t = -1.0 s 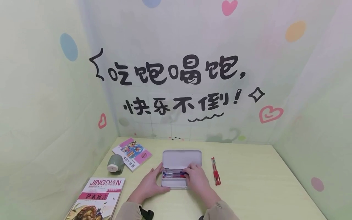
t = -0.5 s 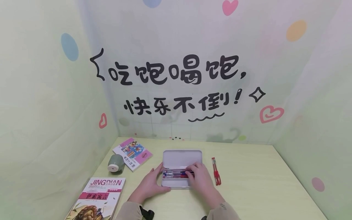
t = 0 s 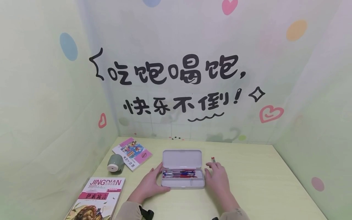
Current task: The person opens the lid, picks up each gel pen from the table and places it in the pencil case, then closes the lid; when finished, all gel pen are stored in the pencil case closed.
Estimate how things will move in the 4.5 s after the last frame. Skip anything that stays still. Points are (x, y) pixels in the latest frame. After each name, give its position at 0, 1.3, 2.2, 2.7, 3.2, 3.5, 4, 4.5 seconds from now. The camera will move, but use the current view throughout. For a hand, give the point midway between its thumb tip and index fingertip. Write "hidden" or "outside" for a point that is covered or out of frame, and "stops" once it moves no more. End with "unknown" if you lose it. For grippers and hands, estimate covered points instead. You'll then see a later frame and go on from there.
red gel pen: (215, 161) (218, 170) (219, 171) (219, 172) (215, 164) (202, 162) (181, 168) (179, 173)
right hand: (207, 168) (221, 177) (222, 179) (221, 180) (220, 172) (207, 167) (189, 171) (184, 175)

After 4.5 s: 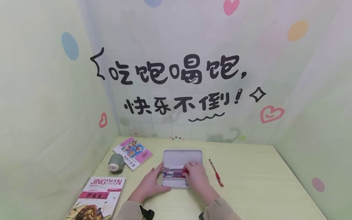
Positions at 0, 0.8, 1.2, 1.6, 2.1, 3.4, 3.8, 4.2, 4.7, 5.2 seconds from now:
red gel pen: (216, 172) (216, 172) (216, 172) (216, 172) (216, 171) (210, 161) (191, 166) (180, 172) stops
right hand: (184, 175) (193, 168) (212, 166) (218, 171) (218, 177) (214, 168) (198, 171) (188, 175) (186, 177) (185, 174)

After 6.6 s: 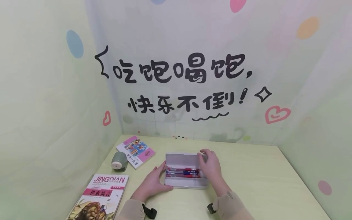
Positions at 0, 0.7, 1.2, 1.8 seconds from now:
right hand: (200, 154) (200, 172) (200, 183) (201, 188)

